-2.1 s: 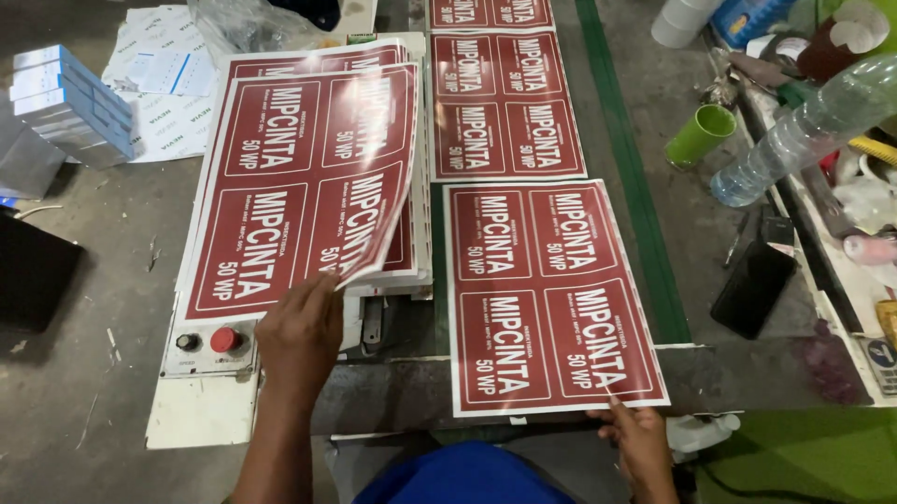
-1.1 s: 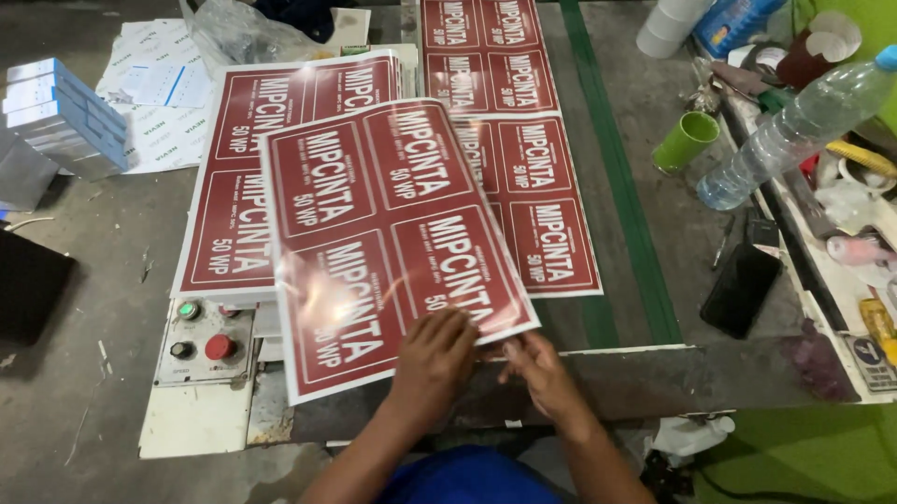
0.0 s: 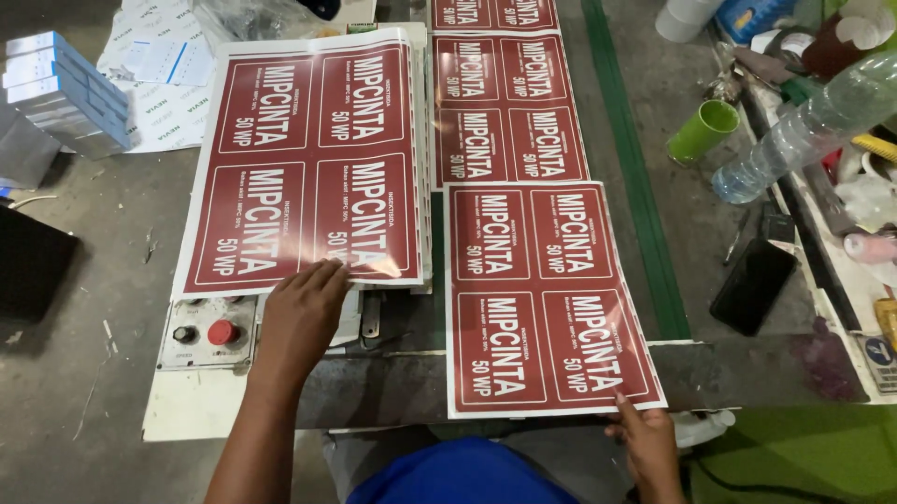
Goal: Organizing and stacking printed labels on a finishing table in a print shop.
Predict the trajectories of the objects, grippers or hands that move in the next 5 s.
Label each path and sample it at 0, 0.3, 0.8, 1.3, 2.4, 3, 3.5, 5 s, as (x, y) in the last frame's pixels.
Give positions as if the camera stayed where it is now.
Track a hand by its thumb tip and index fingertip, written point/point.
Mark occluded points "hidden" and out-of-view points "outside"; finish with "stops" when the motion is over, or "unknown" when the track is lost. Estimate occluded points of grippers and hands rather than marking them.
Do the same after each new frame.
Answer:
red printed label sheet: (544, 294) (524, 281) (518, 237) stops
red printed label sheet: (308, 165) (309, 169) (335, 219) (415, 256) (539, 290) outside stops
red printed label sheet: hidden hidden hidden (260, 167) (313, 174) (323, 213) (404, 243) (534, 290)
red printed label sheet: hidden hidden hidden hidden hidden hidden (256, 160) (307, 210)
left hand: (342, 284)/(345, 268) (337, 265)/(333, 259) (385, 320)/(384, 310) (480, 366)/(472, 335) (348, 279)/(343, 272) (365, 305)/(360, 296) (484, 354)/(481, 327) (377, 292)/(372, 288)
right hand: (620, 394)/(618, 385) (599, 375)/(598, 366) (592, 353)/(584, 343) (525, 335)/(518, 321) (610, 395)/(606, 386) (588, 341)/(581, 332) (511, 341)/(498, 321) (599, 382)/(602, 368)

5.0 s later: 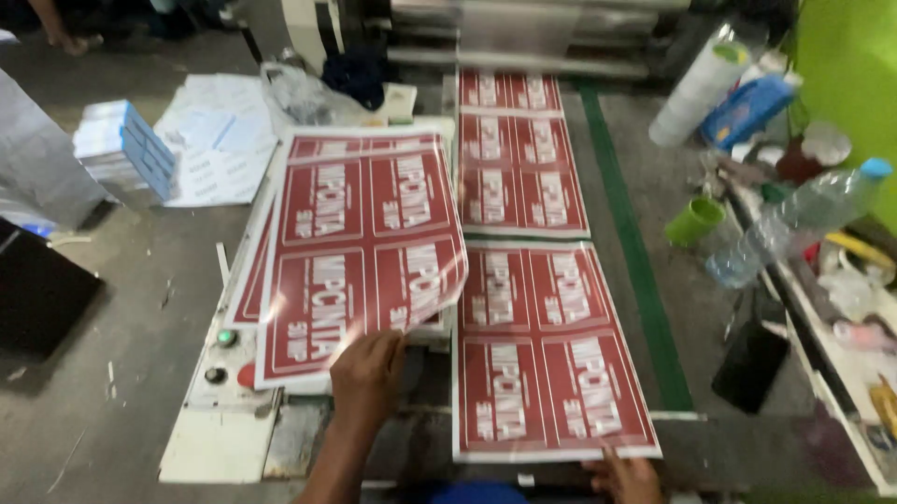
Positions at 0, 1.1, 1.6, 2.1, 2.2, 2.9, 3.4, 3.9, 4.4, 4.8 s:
red printed label sheet: (544, 347) (514, 168) stops
red printed label sheet: (362, 255) (383, 280) (472, 305) (546, 313) (546, 311) (525, 151) stops
red printed label sheet: hidden (239, 220) (239, 220) (349, 203) (355, 207) (367, 225) (439, 257) (521, 283) (543, 321) (538, 301)
red printed label sheet: hidden hidden hidden hidden hidden hidden (349, 196) (349, 196) (377, 195) (383, 213)
left hand: (401, 336)/(396, 332) (467, 371)/(465, 356) (413, 334)/(405, 325) (371, 328)/(377, 312) (361, 314)/(363, 303) (381, 330)/(376, 318) (480, 375)/(480, 350) (395, 347)/(370, 307) (360, 307)/(355, 297) (387, 326)/(384, 317)
right hand: (605, 448)/(608, 434) (510, 375)/(501, 356) (590, 389)/(586, 380) (614, 437)/(613, 426) (612, 438)/(609, 430) (579, 368)/(572, 368) (509, 365)/(503, 366) (584, 393)/(579, 385) (608, 439)/(602, 431) (596, 411)/(593, 406)

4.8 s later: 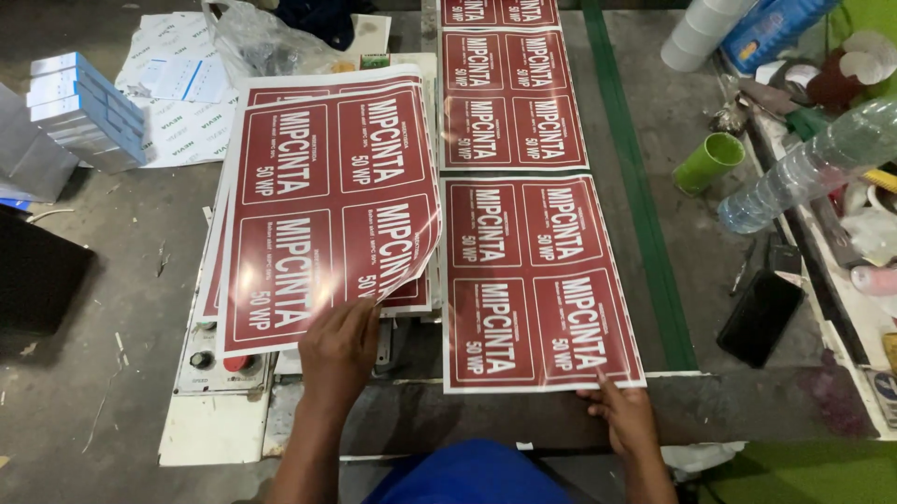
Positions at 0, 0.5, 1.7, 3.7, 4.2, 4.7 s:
red printed label sheet: (535, 277) (481, 30) stops
red printed label sheet: (329, 213) (259, 269) (541, 299) (485, 123) stops
red printed label sheet: hidden hidden (281, 195) hidden (532, 303) (512, 270)
red printed label sheet: hidden hidden hidden (318, 194) (313, 200) (321, 221)
left hand: (376, 309)/(372, 300) (416, 337)/(414, 323) (345, 290)/(344, 279) (380, 315)/(367, 286) (353, 303)/(348, 295) (368, 318)/(365, 309)
right hand: (601, 375)/(597, 370) (570, 351)/(562, 343) (639, 417)/(637, 401) unknown

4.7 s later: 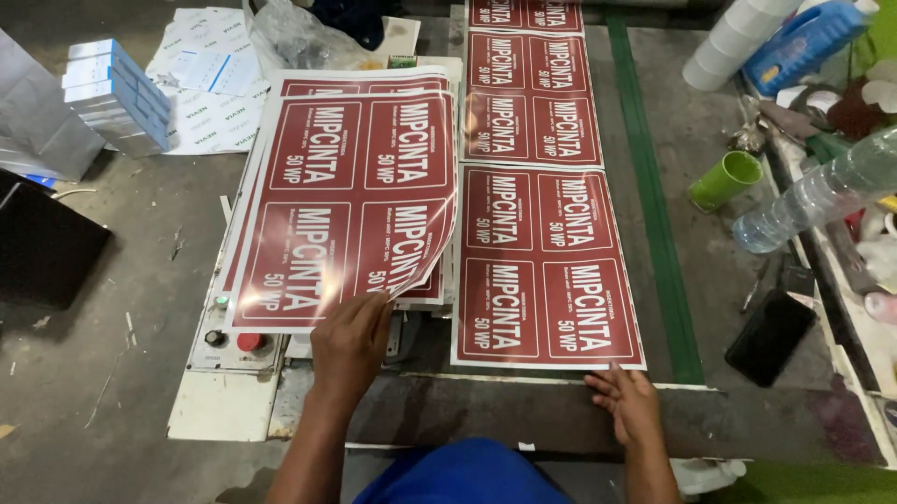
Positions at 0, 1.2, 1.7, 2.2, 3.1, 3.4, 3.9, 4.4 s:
red printed label sheet: (541, 263) (484, 31) stops
red printed label sheet: (350, 207) hidden hidden (533, 293) (524, 12) stops
red printed label sheet: hidden (331, 183) (324, 176) (337, 198) (317, 227) (380, 248) (485, 287) (551, 312)
red printed label sheet: hidden hidden hidden hidden hidden (171, 179) (171, 179) (293, 180)
left hand: (389, 306)/(386, 297) (382, 307)/(375, 278) (376, 272)/(375, 275) (387, 300)/(383, 296) (396, 328)/(394, 314) (489, 358)/(482, 339) (398, 293)/(377, 262) (354, 289)/(359, 278)

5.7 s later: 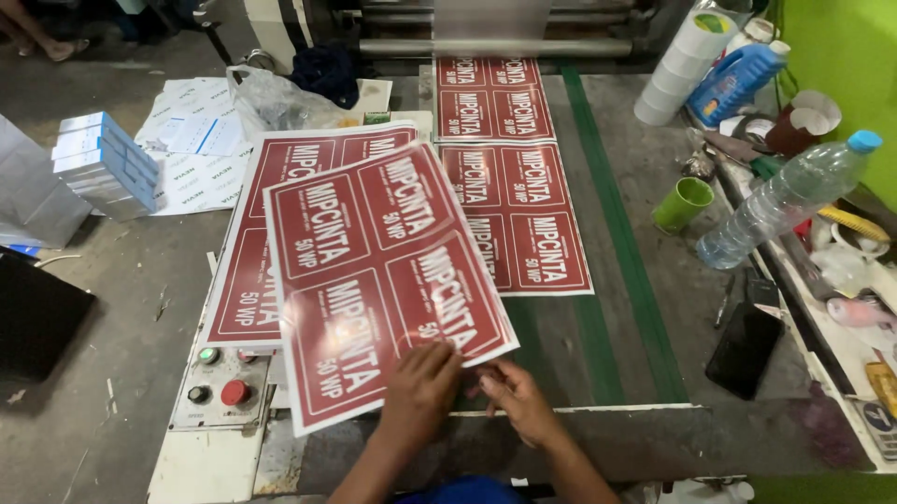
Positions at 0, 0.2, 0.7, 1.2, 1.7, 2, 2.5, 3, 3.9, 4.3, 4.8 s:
red printed label sheet: (381, 280) (413, 285) (536, 302) (525, 296) (485, 113) stops
red printed label sheet: (259, 231) (259, 231) (259, 231) (333, 228) (304, 269) (352, 295) (471, 305) (544, 318) (468, 120) stops
red printed label sheet: hidden hidden hidden hidden hidden (261, 213) (261, 213) (333, 225) (301, 229) (380, 287) (489, 304)
left hand: (456, 372)/(456, 352) (479, 394)/(476, 369) (375, 345)/(364, 321) (361, 323)/(357, 316) (398, 355)/(394, 344) (480, 386)/(469, 372) (388, 340)/(373, 318) (350, 328)/(351, 317) (313, 314)/(314, 306) (466, 383)/(466, 359) (387, 360)/(370, 332)
right hand: (488, 378)/(477, 364) (502, 370)/(497, 363) (612, 413)/(609, 405) (592, 403)/(589, 395) (571, 383)/(565, 374) (513, 368)/(500, 367) (592, 390)/(590, 386) (634, 440)/(629, 433) (583, 388)/(577, 378) (488, 383)/(480, 357) (589, 397)/(583, 391)

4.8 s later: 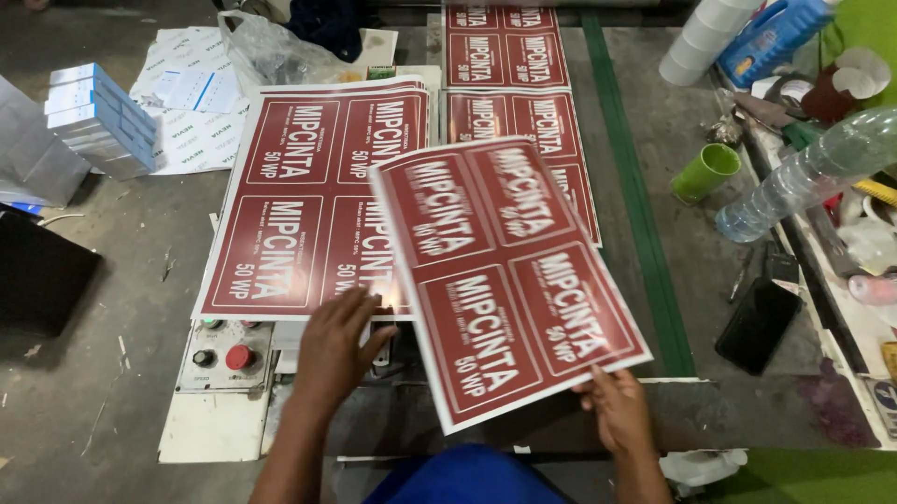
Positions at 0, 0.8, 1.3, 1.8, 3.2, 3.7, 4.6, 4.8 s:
red printed label sheet: (502, 277) (529, 283) (513, 229) stops
red printed label sheet: (320, 196) (334, 208) (344, 224) (426, 263) (533, 281) (515, 134) stops
red printed label sheet: hidden hidden hidden (268, 199) (324, 200) (321, 205) (506, 279) (553, 302)
left hand: (392, 330)/(374, 301) (356, 302)/(353, 297) (402, 333)/(398, 317) (471, 367)/(473, 341) (339, 293)/(334, 284) (340, 298)/(342, 299) (365, 311)/(337, 288) (344, 293)/(315, 272)
right hand: (594, 368)/(588, 361) (592, 389)/(590, 383) (563, 372)/(556, 360) (535, 336)/(531, 325) (599, 374)/(600, 365) (574, 382)/(568, 370) (604, 370)/(600, 368) (629, 395)/(626, 389)

